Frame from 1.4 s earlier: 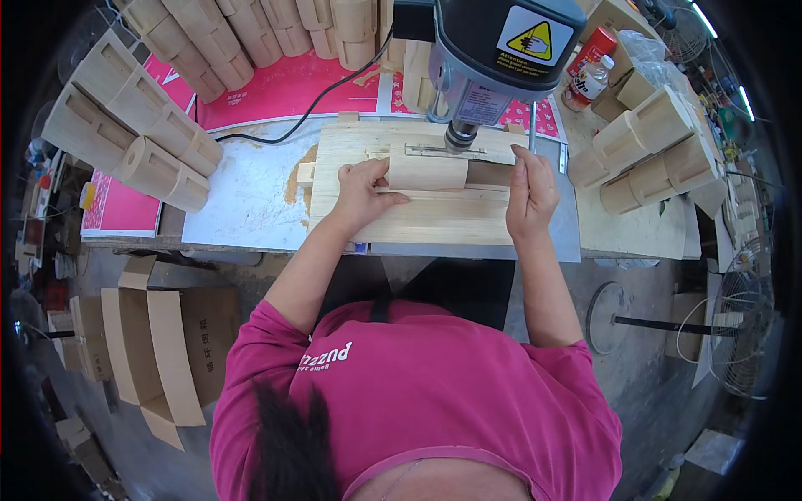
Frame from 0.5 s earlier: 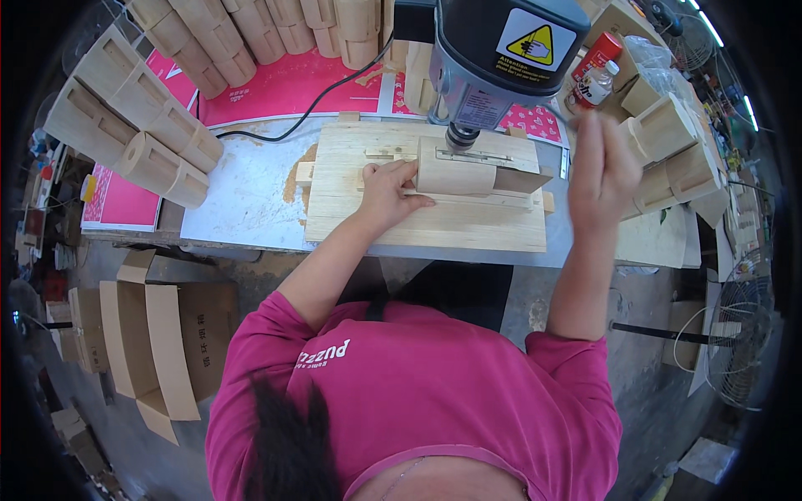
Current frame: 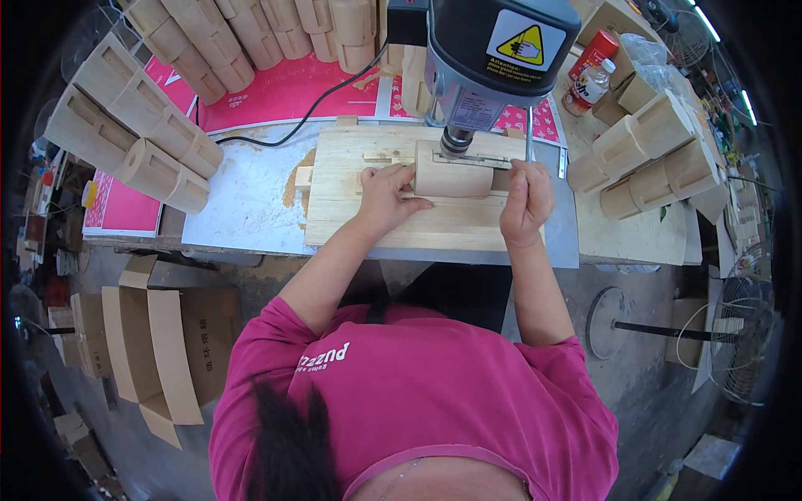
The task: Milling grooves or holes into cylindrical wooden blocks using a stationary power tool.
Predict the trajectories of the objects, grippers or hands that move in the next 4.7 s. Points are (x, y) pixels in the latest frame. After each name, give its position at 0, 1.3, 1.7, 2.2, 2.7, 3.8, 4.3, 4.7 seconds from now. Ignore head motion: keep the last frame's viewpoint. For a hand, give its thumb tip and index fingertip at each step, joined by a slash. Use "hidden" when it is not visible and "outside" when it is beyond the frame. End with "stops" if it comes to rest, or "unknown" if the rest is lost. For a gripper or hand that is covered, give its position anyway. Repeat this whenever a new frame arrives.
pale grooved wooden cylinder: (452, 173) (271, 217) (305, 224) (415, 225) (447, 189) (427, 172) (427, 171) (457, 173)
wooden jig with metal guide: (500, 179) (471, 259) (468, 232) (481, 234) (504, 200) (489, 180) (487, 179) (515, 182)
drill press feed lever with red knob: (529, 135) (585, 38) (585, 38) (585, 38) (585, 38) (562, 96) (530, 130) (533, 129)
left hand: (428, 207)/(425, 169) (230, 195)/(244, 198) (267, 194)/(282, 206) (384, 195)/(385, 222) (416, 222)/(410, 183) (398, 207)/(395, 176) (398, 206)/(394, 177) (423, 206)/(420, 177)
right hand: (520, 172)/(516, 163) (488, 236)/(486, 239) (506, 229)/(506, 213) (500, 233)/(500, 220) (515, 204)/(529, 182) (583, 80)/(585, 89) (521, 167)/(517, 157) (568, 10)/(569, 21)

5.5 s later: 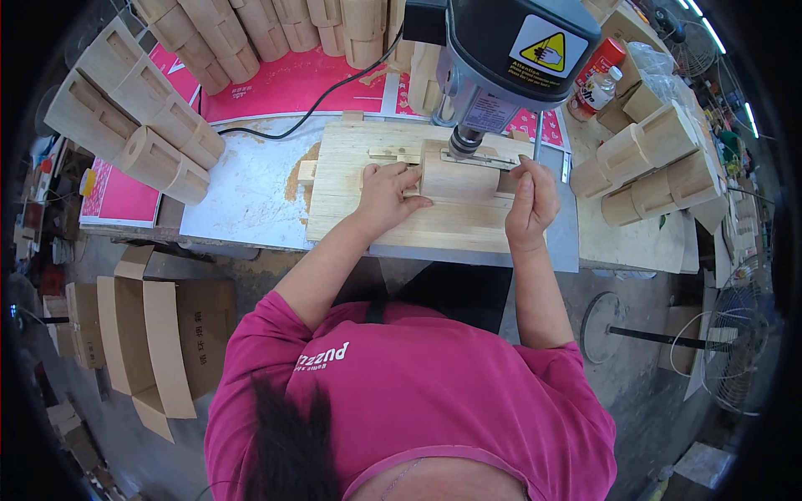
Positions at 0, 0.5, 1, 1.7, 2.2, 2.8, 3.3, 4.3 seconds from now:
pale grooved wooden cylinder: (459, 174) (460, 172) (427, 195) (173, 175) (92, 145) (120, 134) stops
pinkish grooved wooden cylinder: (363, 18) (363, 18) (363, 18) (363, 18) (363, 18) (363, 18) (363, 18) (306, 42)
wooden jig with metal guide: (506, 183) (518, 184) (492, 212) (474, 250) (469, 256) stops
left hand: (429, 206)/(426, 175) (429, 205)/(425, 175) (394, 222)/(389, 190) (150, 192)/(184, 158) (86, 130)/(75, 139) (127, 112)/(107, 120) (257, 21)/(234, 14) (300, 31)/(278, 30)
right hand: (525, 174)/(520, 160) (586, 19)/(580, 22) (512, 208)/(516, 193) (494, 224)/(491, 227) (490, 231)/(490, 232) (488, 234)/(489, 235) (487, 238)/(487, 239) (482, 240)/(481, 236)

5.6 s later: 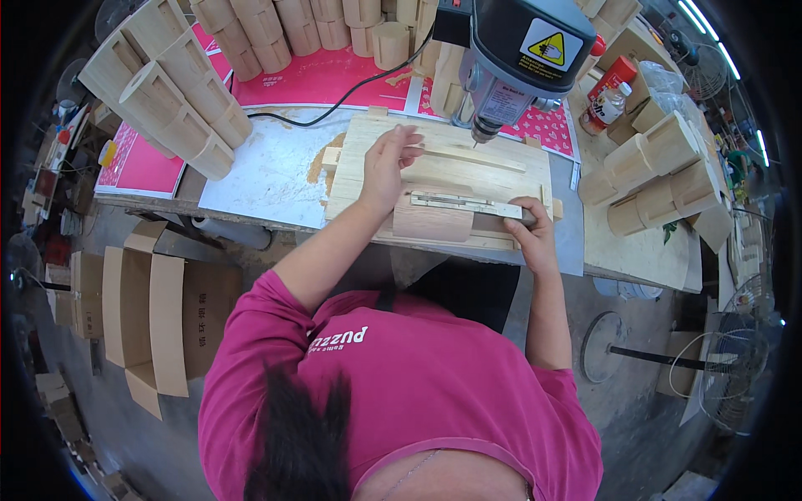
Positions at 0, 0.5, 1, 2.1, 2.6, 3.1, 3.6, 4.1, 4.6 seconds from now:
pinkish grooved wooden cylinder: (434, 215) (444, 219) (455, 168) (450, 171) (450, 171) (477, 175) (485, 171) (483, 171) (480, 175)
wooden jig with metal guide: (490, 224) (500, 235) (507, 184) (507, 184) (506, 185) (531, 189) (530, 185) (533, 186) (528, 192)
drill press feed lever with red knob: hidden hidden hidden (568, 130) (561, 142) (560, 145) (559, 147) (618, 55) hidden
left hand: (397, 130)/(417, 133) (424, 247)/(407, 199) (424, 197)/(420, 163) (415, 200)/(416, 171) (417, 200)/(416, 171) (440, 203)/(440, 173) (447, 203)/(445, 174) (450, 203)/(450, 169) (452, 202)/(440, 181)
right hand: (503, 223)/(509, 207) (515, 238)/(531, 219) (517, 186)/(531, 169) (582, 141)/(577, 143) (563, 157)/(559, 153) (604, 45)/(599, 48) (546, 175)/(539, 162) (610, 57)/(599, 72) (535, 192)/(540, 176)

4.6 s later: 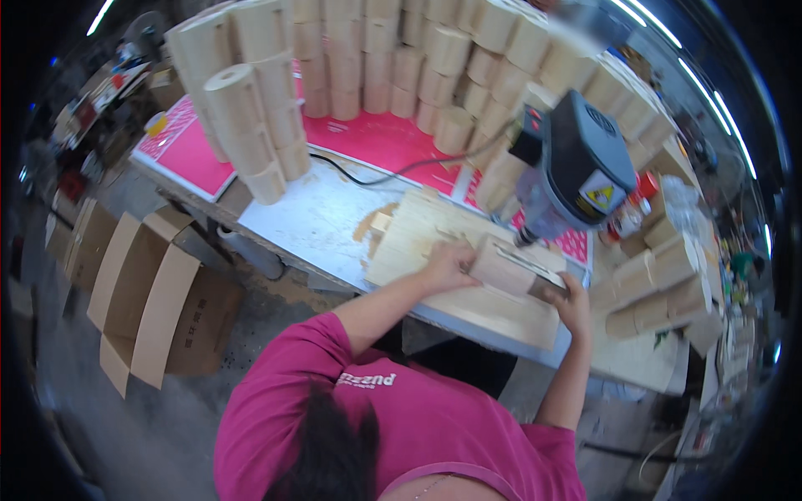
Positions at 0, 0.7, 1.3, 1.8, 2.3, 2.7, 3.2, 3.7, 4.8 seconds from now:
pinkish grooved wooden cylinder: (505, 268) (400, 274) (473, 288) (486, 259) (488, 261) (480, 255) (476, 257) (496, 265) (498, 264)
wooden jig with metal guide: (543, 289) (508, 349) (513, 314) (526, 279) (532, 284) (525, 277) (520, 278) (539, 285) (541, 285)
drill press feed lever with red knob: hidden hidden (630, 176) (637, 183) (645, 190) (611, 227) (569, 250) (626, 172) (604, 202)
left hand: (476, 287)/(469, 266) (386, 239)/(380, 255) (446, 311)/(449, 275) (450, 279)/(457, 249) (450, 280)/(452, 255) (444, 277)/(447, 253) (445, 279)/(445, 258) (465, 285)/(474, 259) (466, 284)/(472, 262)
right hand: (549, 290)/(556, 277) (534, 342)/(536, 334) (523, 317)/(531, 307) (533, 279)/(543, 266) (648, 188)/(653, 174) (623, 215)/(620, 216) (556, 274)/(555, 269) (631, 155)/(625, 167) (631, 177)/(627, 184)

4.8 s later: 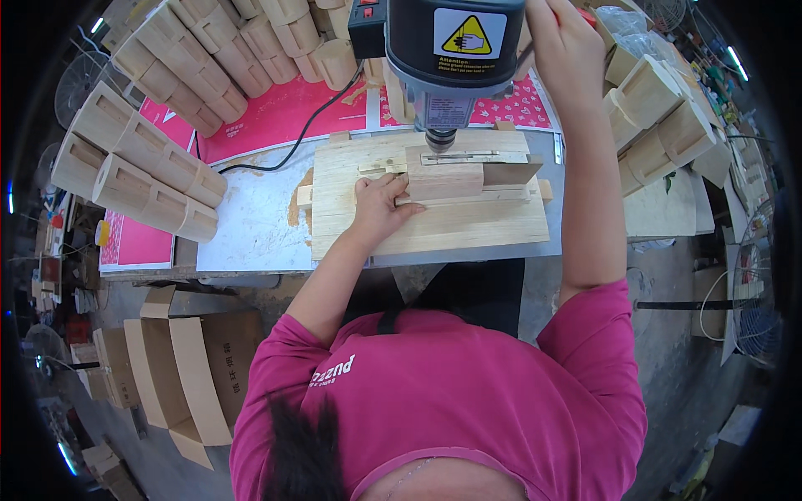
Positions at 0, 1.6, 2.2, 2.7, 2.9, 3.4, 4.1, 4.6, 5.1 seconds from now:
pinkish grooved wooden cylinder: (445, 174) (337, 242) (391, 213) (426, 208) (426, 208) (439, 182) (422, 174) stops
wooden jig with metal guide: (504, 174) (454, 234) (482, 216) (481, 210) (480, 210) (490, 184) (482, 175) stops
drill press feed lever with red knob: (525, 53) hidden (545, 11) (545, 11) (545, 11) (547, 13) (550, 16) (523, 106) (516, 121)
left hand: (422, 210)/(416, 185) (296, 224)/(300, 245) (357, 195)/(367, 210) (392, 190)/(398, 202) (390, 192)/(396, 203) (413, 226)/(403, 187) (395, 214)/(391, 180) stops
right hand: (533, 6)/(536, 18) (482, 226)/(481, 205) (502, 212)/(503, 196) (489, 205)/(491, 189) (488, 205)/(491, 189) (497, 180)/(499, 164) (548, 9)/outside (541, 113)/(537, 121) (514, 153)/(509, 145)

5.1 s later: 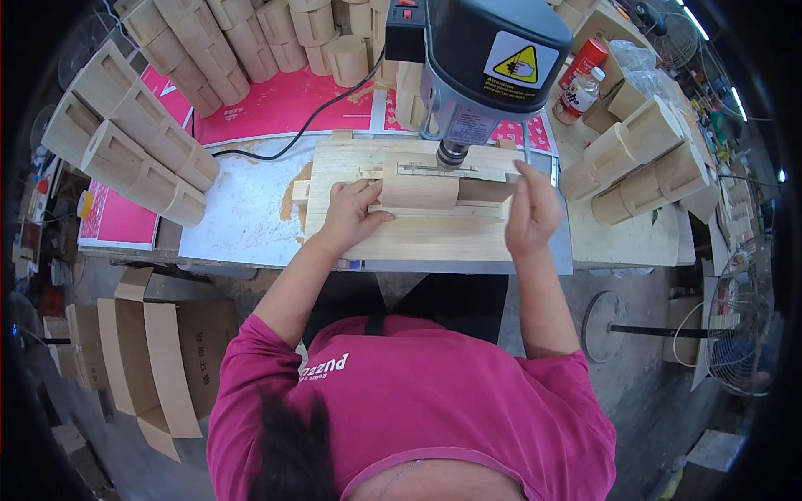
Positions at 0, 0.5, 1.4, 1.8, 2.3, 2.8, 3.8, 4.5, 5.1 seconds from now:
pinkish grooved wooden cylinder: (420, 183) (450, 181) (448, 182) (450, 181) (424, 236) (331, 303) (134, 213) (82, 125) (74, 134)
wooden jig with metal guide: (479, 192) (507, 191) (505, 190) (508, 190) (481, 258) (448, 323) (463, 305) (472, 309) (482, 309)
drill press feed lever with red knob: (526, 142) (530, 137) (536, 128) (570, 42) hidden hidden hidden hidden hidden
left hand: (388, 219)/(385, 186) (418, 217)/(414, 183) (414, 216)/(410, 186) (432, 213)/(422, 185) (395, 257)/(385, 232) (304, 335)/(300, 299) (105, 250)/(126, 213) (80, 111)/(68, 114) unknown
right hand: (523, 173)/(520, 165) (564, 20)/(563, 31) (553, 145)/(546, 147) (559, 40)/(551, 34) (479, 252)/(496, 234) (463, 330)/(491, 311) (466, 281)/(481, 287) (477, 289)/(490, 285) (489, 289)/(501, 280)

